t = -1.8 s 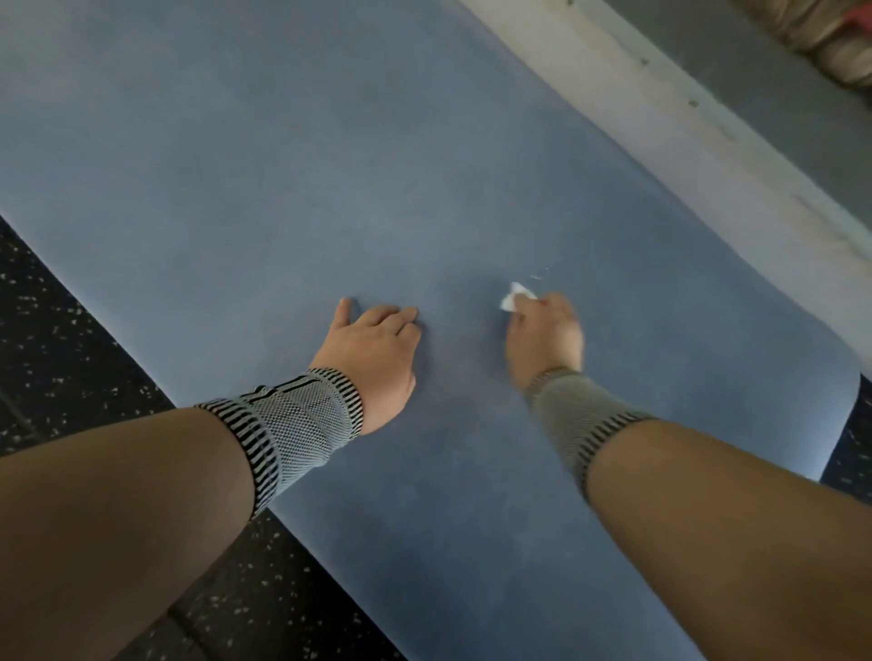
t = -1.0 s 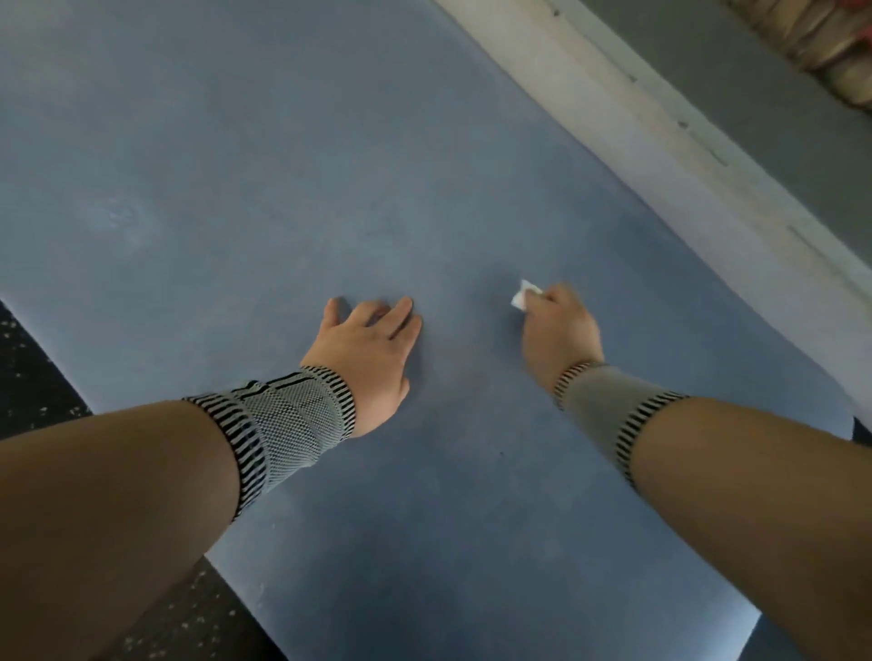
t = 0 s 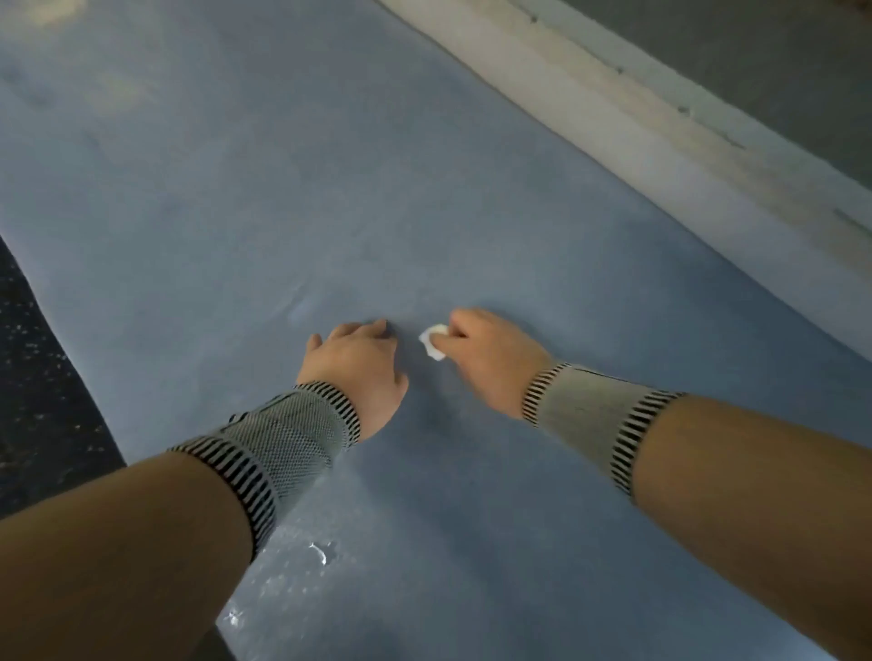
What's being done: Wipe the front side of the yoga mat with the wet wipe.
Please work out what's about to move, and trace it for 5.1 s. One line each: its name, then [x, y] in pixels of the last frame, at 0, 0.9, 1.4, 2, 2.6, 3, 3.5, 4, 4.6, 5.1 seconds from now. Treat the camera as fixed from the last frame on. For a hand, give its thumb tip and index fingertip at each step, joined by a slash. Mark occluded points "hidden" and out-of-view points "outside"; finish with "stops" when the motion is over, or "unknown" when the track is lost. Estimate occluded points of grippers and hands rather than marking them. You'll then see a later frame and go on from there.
white wet wipe: [435, 341] [539, 299] [614, 257] [586, 215] [615, 214] [683, 240] [534, 186] [513, 213] [583, 186] [526, 197]
left hand: [398, 366]/[392, 334] [467, 336]/[460, 284] [484, 321]/[481, 272] [495, 305]/[500, 255] [494, 309]/[501, 256] [490, 307]/[499, 257] [486, 311]/[499, 255] stops
right hand: [436, 354]/[464, 362] [562, 302]/[544, 295] [624, 274]/[616, 271] [592, 225]/[582, 234] [632, 231]/[621, 205] [696, 258]/[690, 241] [547, 188]/[533, 167] [540, 217]/[519, 201] [600, 201]/[593, 186] [537, 210]/[527, 184]

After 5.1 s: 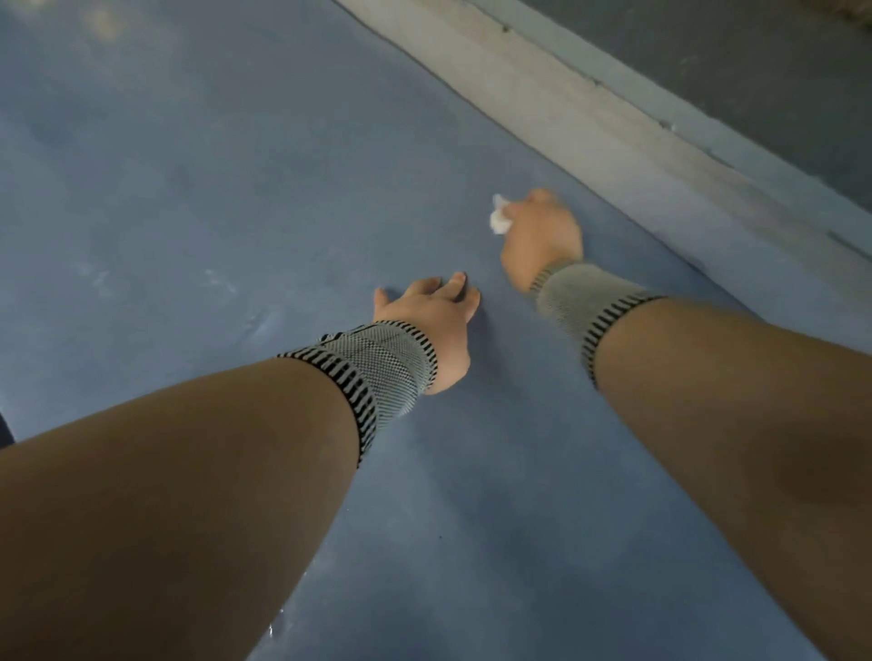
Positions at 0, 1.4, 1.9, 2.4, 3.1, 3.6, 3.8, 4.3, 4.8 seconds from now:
white wet wipe: [500, 215] [423, 331] [454, 283] [384, 302] [397, 317] [326, 348] [369, 315] [369, 306] [377, 337]
left hand: [452, 342]/[474, 279] [402, 391]/[360, 303] [383, 397]/[364, 303] [377, 399]/[365, 302] [259, 429]/[254, 341] [237, 442]/[239, 344] [265, 434]/[256, 346] [279, 438]/[266, 338] [270, 443]/[264, 344]
right hand: [512, 229]/[501, 201] [435, 332]/[436, 340] [472, 292]/[448, 298] [403, 308]/[399, 291] [411, 326]/[411, 309] [323, 369]/[326, 378] [373, 319]/[381, 318] [374, 311]/[384, 305] [382, 347]/[380, 354]

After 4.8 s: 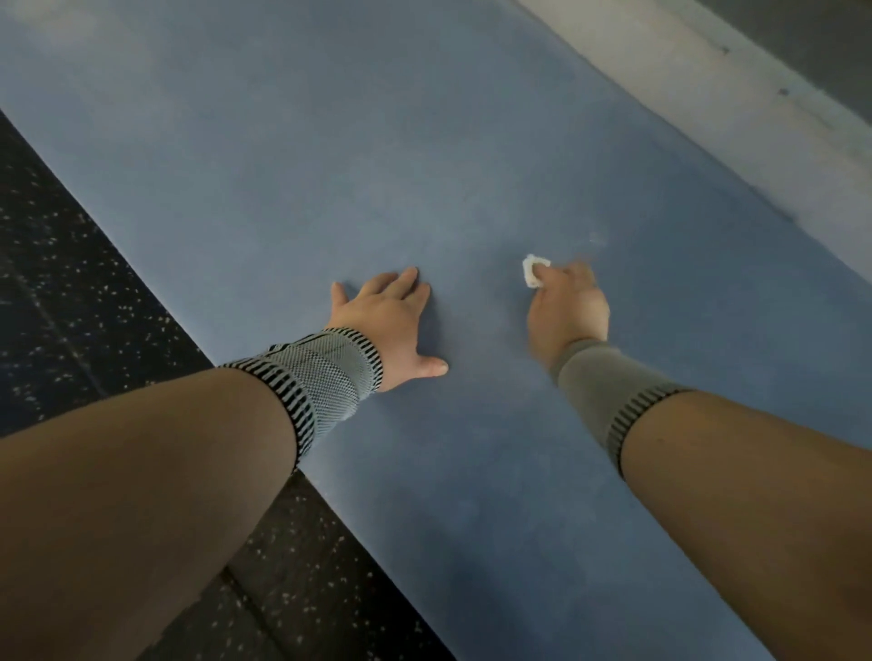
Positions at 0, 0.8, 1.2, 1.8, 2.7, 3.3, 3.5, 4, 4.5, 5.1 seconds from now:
white wet wipe: [534, 270] [492, 278] [452, 293] [358, 338] [306, 461] [354, 334] [256, 416] [279, 346] [287, 307] [191, 356]
left hand: [449, 361]/[425, 276] [338, 393]/[317, 321] [311, 416]/[287, 341] [295, 414]/[281, 347] [287, 421]/[278, 357] [234, 397]/[253, 354] [228, 394]/[250, 348] [204, 388]/[222, 339] [177, 377]/[188, 316] [171, 383]/[173, 307]
right hand: [541, 279]/[534, 286] [496, 291]/[497, 290] [444, 308]/[454, 313] [345, 357]/[358, 367] [298, 474]/[306, 494] [355, 337]/[367, 348] [249, 414]/[281, 437] [283, 334]/[308, 351] [288, 300]/[307, 320] [185, 345]/[207, 362]

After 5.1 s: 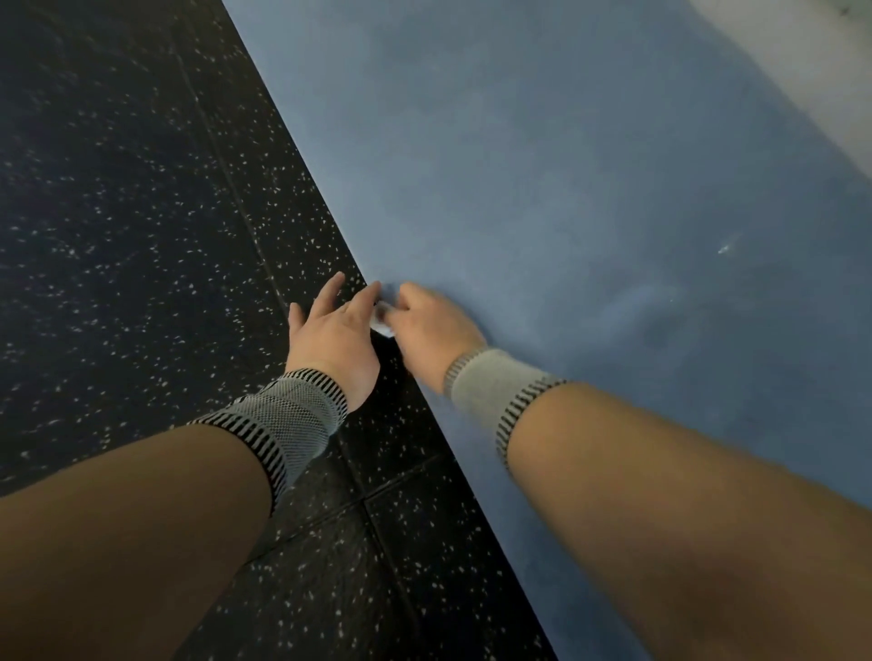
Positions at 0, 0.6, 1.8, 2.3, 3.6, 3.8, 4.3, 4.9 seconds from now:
white wet wipe: [381, 319] [545, 304] hidden hidden [622, 360] [540, 254] [509, 248] [652, 350]
left hand: [352, 338]/[369, 271] [429, 329]/[447, 281] unknown
right hand: [380, 308]/[393, 327] [562, 316]/[551, 314] unknown

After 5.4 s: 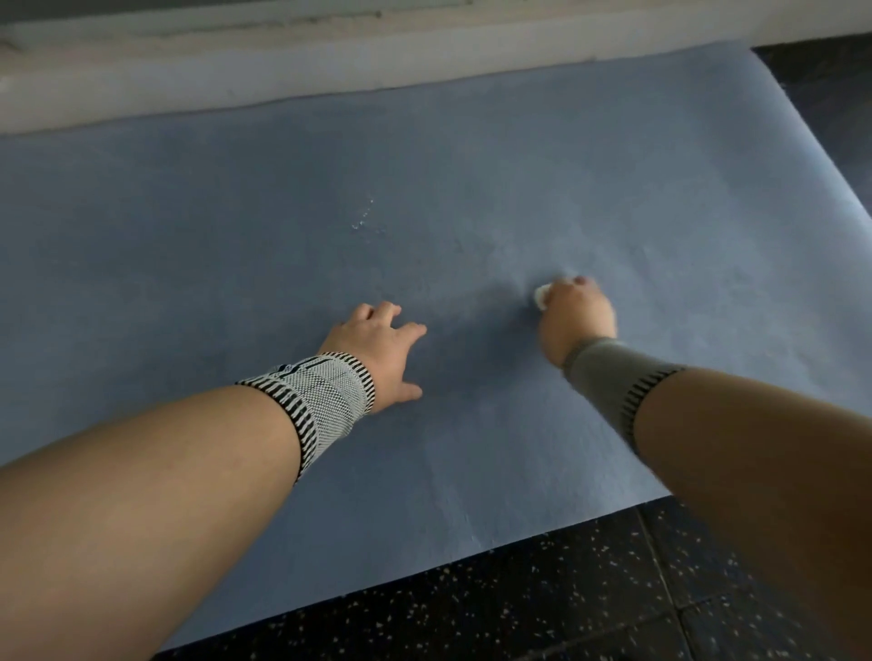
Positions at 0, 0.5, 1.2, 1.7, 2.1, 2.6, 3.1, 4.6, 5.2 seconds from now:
white wet wipe: [542, 296] [448, 307] [545, 251] [458, 248] [447, 232] [397, 246] [414, 206] [374, 131] [410, 94]
left hand: [423, 390]/[423, 320] [419, 382]/[422, 320] [390, 325]/[350, 248] [383, 324]/[354, 228] [377, 326]/[355, 230] [375, 321]/[355, 226] [367, 278]/[338, 219] [363, 274]/[325, 199] [364, 273]/[326, 198]
right hand: [556, 314]/[547, 303] [466, 329]/[451, 319] [557, 269]/[560, 257] [467, 264]/[460, 254] [457, 249]/[446, 238] [419, 263]/[403, 254] [431, 215]/[422, 207] [393, 138]/[383, 135] [422, 115]/[421, 96]

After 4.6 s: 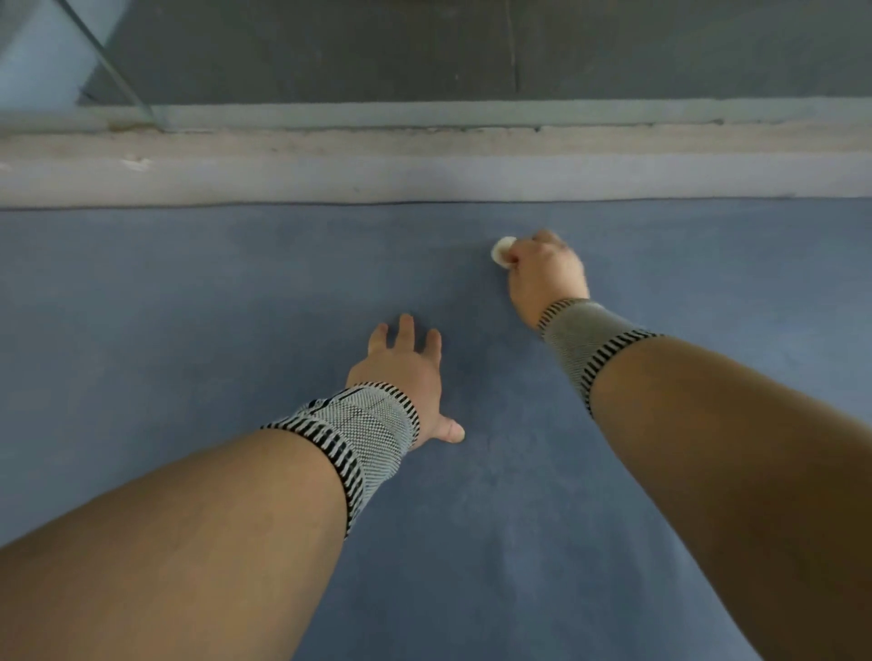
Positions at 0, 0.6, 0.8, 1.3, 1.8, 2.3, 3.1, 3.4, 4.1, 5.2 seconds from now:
white wet wipe: [504, 251] [552, 212] [428, 219] [510, 212] [531, 233] [437, 272] [435, 312] [488, 324] [534, 348] [529, 434]
left hand: [463, 432]/[434, 325] [464, 431]/[436, 324] [463, 431]/[436, 326] [463, 432]/[436, 326] [463, 431]/[435, 325] [463, 431]/[434, 323] [464, 430]/[435, 317] [465, 429]/[418, 315] [418, 456]/[400, 376] [410, 491]/[399, 428]
right hand: [525, 263]/[513, 255] [563, 238]/[564, 213] [458, 239]/[448, 216] [521, 228]/[521, 216] [536, 261]/[539, 235] [460, 298]/[448, 271] [452, 339]/[435, 314] [496, 357]/[482, 325] [528, 370]/[529, 355] [529, 466]/[510, 462]

